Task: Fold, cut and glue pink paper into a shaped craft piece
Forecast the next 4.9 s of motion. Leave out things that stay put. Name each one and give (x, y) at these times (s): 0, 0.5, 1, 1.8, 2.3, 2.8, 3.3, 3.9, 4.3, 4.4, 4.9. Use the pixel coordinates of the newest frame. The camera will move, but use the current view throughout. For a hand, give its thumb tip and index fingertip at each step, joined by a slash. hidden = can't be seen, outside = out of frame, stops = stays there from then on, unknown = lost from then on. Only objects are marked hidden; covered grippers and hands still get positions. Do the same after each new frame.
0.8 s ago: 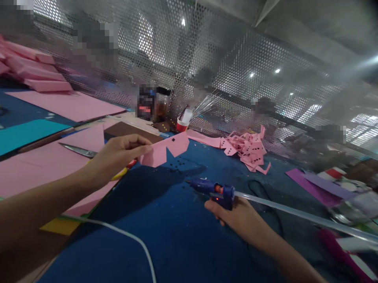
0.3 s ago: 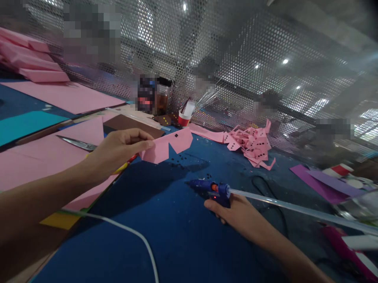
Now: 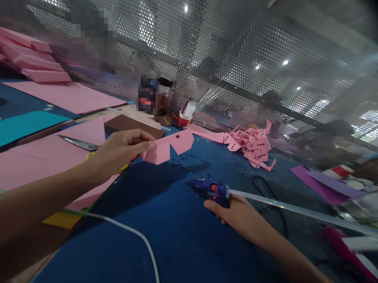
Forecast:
notched pink paper piece: (169, 145) (169, 146) (165, 138) stops
blue hot glue gun: (212, 189) (215, 188) (213, 174) (206, 173) (207, 173) (205, 173) (208, 174) (214, 187) stops
left hand: (157, 145)/(155, 146) (156, 145)/(155, 147) (151, 139)/(150, 141) stops
right hand: (206, 200)/(211, 207) (207, 198)/(211, 203) (203, 185)/(206, 188) (199, 181)/(202, 184) (200, 181)/(203, 185) (199, 182)/(203, 187) (201, 182)/(202, 182) (206, 197)/(212, 206) stops

